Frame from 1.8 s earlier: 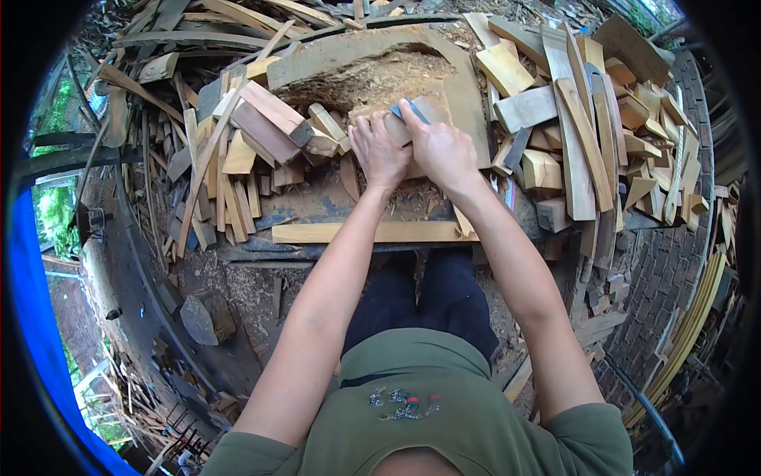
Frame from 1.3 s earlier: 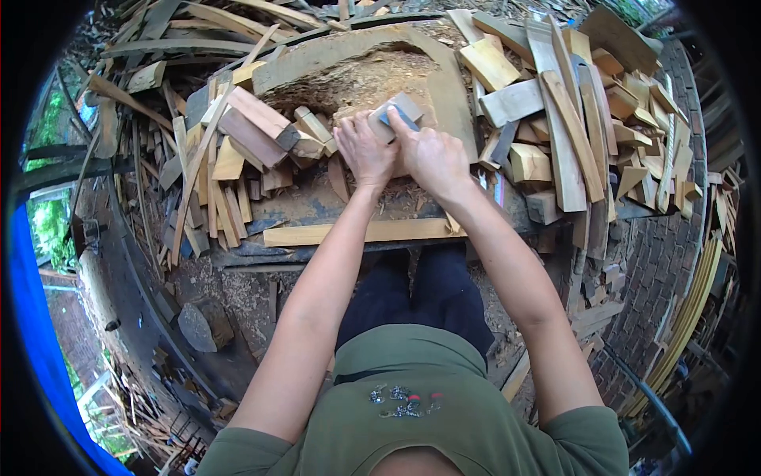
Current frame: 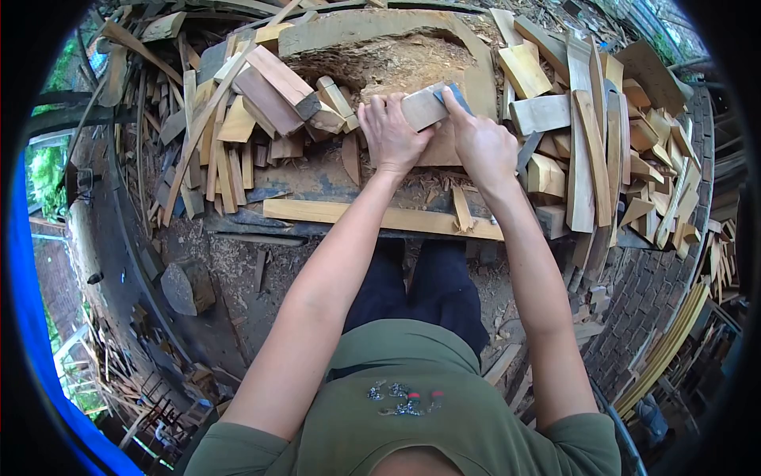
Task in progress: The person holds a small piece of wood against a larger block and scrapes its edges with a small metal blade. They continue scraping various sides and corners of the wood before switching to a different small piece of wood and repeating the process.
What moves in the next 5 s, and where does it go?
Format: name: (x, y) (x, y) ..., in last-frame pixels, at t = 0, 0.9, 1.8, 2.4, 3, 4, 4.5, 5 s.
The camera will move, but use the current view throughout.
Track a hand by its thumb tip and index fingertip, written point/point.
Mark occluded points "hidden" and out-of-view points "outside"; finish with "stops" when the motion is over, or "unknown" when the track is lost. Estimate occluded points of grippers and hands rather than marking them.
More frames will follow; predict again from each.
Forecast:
small flat metal blade: (454, 99) (452, 98) (431, 105) (426, 100) (434, 110) (455, 94) (440, 81) (446, 85)
right hand: (456, 121)/(448, 93) (453, 118)/(447, 93) (442, 129)/(434, 99) (437, 121)/(431, 94) (442, 131)/(433, 99) (453, 111)/(446, 86) (439, 102)/(433, 74) (451, 106)/(439, 83)

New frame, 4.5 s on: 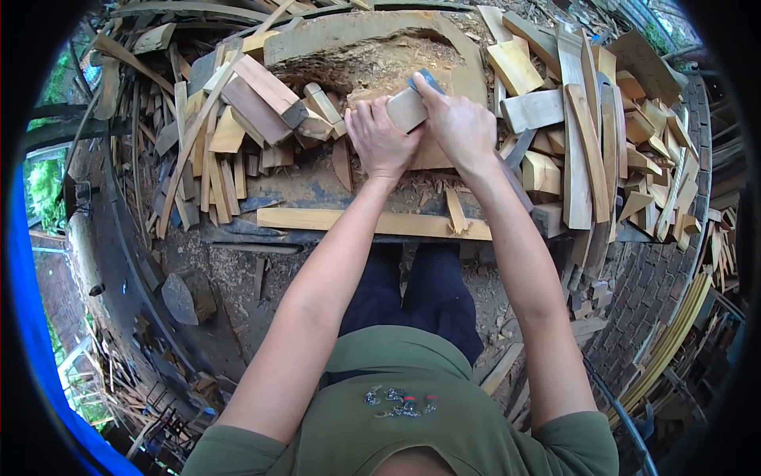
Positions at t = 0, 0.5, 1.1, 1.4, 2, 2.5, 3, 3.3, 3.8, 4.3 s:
small wooden block: (408, 108) (410, 107) (414, 106) (415, 106) (416, 102) (423, 140) (416, 138) (420, 143) (409, 140) (410, 138)
small flat metal blade: (426, 82) (432, 86) (469, 103) (504, 149) (526, 148) (506, 144) (488, 156) (467, 156) (449, 156) (449, 147)
left hand: (422, 123)/(385, 97) (422, 126)/(387, 101) (426, 125)/(387, 98) (423, 125)/(407, 87) (428, 119)/(408, 83) (412, 173)/(441, 135) (446, 155)/(391, 113) (444, 179)/(391, 115) (427, 171)/(376, 115) (426, 171)/(378, 115)
right hand: (426, 104)/(418, 76) (438, 108)/(424, 84) (474, 119)/(469, 97) (510, 168)/(510, 143) (531, 167)/(529, 140) (516, 159)/(508, 133) (499, 173)/(490, 146) (482, 170)/(467, 145) (467, 170)/(449, 150) (466, 164)/(449, 144)

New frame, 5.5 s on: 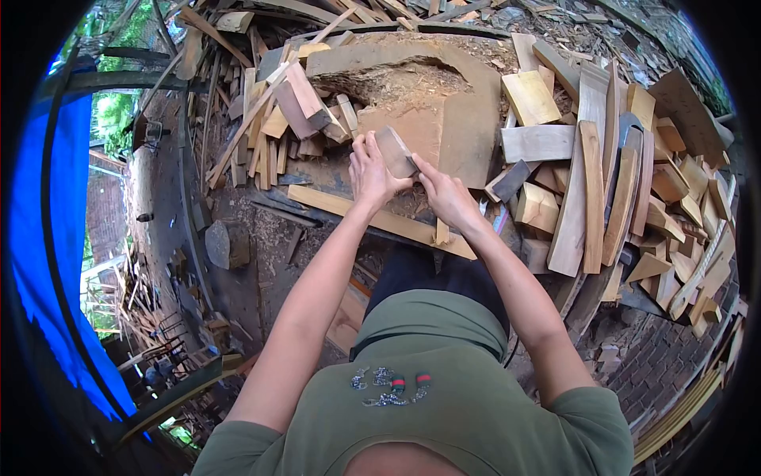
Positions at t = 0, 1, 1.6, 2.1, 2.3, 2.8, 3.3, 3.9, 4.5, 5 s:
small flat metal blade: (414, 163) (410, 157) (410, 152) (411, 156) (395, 140) (392, 132) (402, 142) (398, 141) (426, 159) (406, 159)
right hand: (423, 175)/(416, 158) (418, 167)/(411, 148) (414, 156)/(408, 141) (420, 176)/(404, 152) (407, 156)/(385, 134) (403, 144)/(384, 123) (406, 159)/(396, 140) (398, 148)/(387, 130) (438, 178)/(425, 154) (418, 174)/(396, 156)

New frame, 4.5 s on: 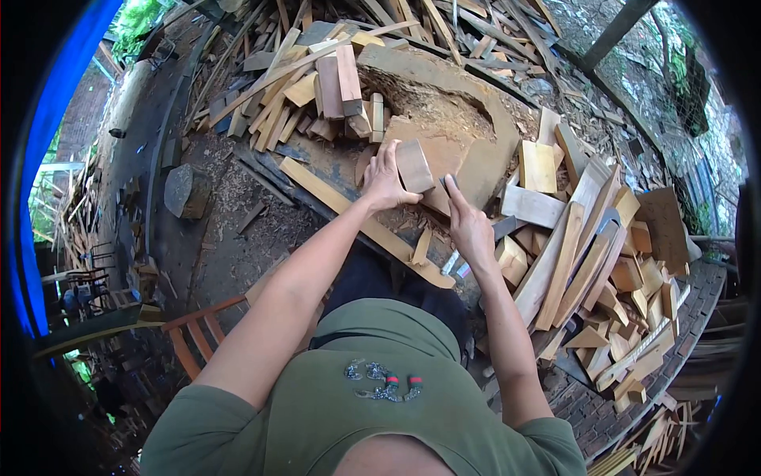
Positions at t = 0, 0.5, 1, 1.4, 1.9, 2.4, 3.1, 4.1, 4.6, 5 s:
small wooden block: (413, 167) (410, 159) (406, 161) (408, 163) (409, 162) (429, 154) (414, 160) stops
small flat metal blade: (446, 186) (428, 178) (413, 147) (415, 151) (405, 133) (474, 181) (444, 180) (427, 173) (426, 159) (422, 151)
left hand: (416, 199)/(394, 138) (418, 192)/(389, 136) (421, 194)/(382, 134) (424, 191)/(382, 139) (423, 193)/(382, 138) (432, 184)/(435, 130) (406, 157)/(393, 131) (418, 188)/(403, 127) stops
right hand: (450, 205)/(447, 180) (432, 195)/(420, 172) (422, 168)/(407, 145) (422, 170)/(408, 147) (414, 146)/(407, 126) (476, 195)/(478, 169) (446, 195)/(450, 173) (431, 187)/(434, 166) (431, 170)/(431, 154) (428, 163)/(428, 147)

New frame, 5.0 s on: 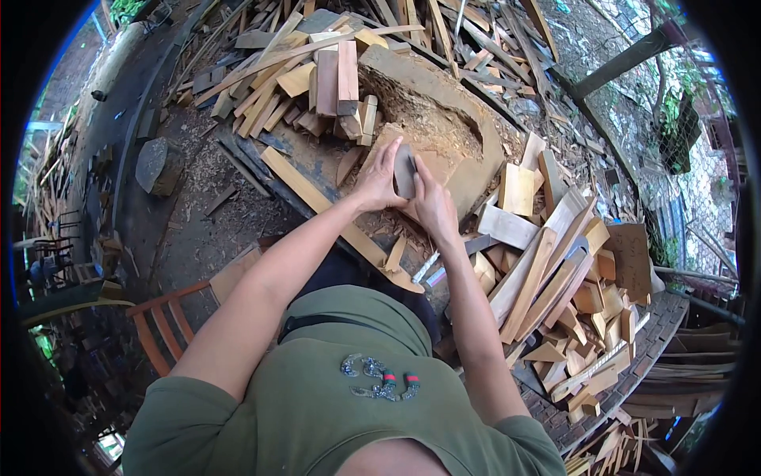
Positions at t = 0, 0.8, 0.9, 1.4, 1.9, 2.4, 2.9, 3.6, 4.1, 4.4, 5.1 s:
small wooden block: (404, 171) (407, 165) (405, 167) (403, 162) (401, 159) (402, 165) (403, 151) (402, 169) stops
small flat metal blade: (414, 165) (411, 188) (411, 193) (414, 178) (417, 170) (446, 203) (458, 209) (421, 194) (418, 184) (417, 185) (413, 170)
left hand: (405, 201)/(399, 134) (406, 155)/(407, 132) (404, 153)/(405, 132) (404, 154)/(405, 141) (400, 150)/(398, 138) (382, 142)/(391, 119) (395, 172)/(399, 154) (400, 144)/(394, 139) (397, 145)/(392, 144) (392, 141)/(388, 142) (393, 139)/(390, 140)
right hand: (419, 178)/(420, 161) (412, 208)/(419, 182) (411, 214)/(420, 188) (415, 206)/(422, 175) (421, 200)/(426, 170) (448, 222)/(455, 199) (456, 225)/(466, 204) (423, 213)/(424, 193) (422, 204)/(423, 180) (423, 205)/(425, 178) (420, 195)/(421, 168)

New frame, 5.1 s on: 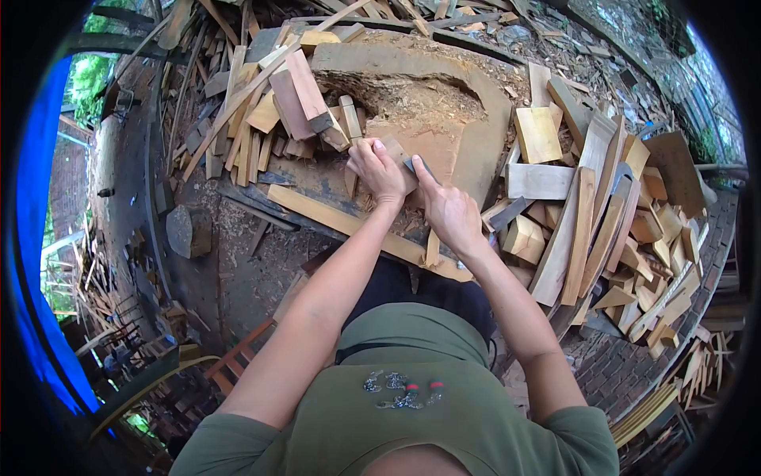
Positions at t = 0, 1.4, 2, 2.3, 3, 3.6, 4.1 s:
small flat metal blade: (410, 165) (396, 140) (418, 167) (423, 175) (423, 170) (422, 168) (424, 176)
right hand: (427, 190)/(418, 160) (412, 162)/(403, 134) (429, 181)/(419, 155) (436, 191)/(425, 167) (438, 186)/(426, 162) (437, 183)/(425, 160) (439, 189)/(427, 167)

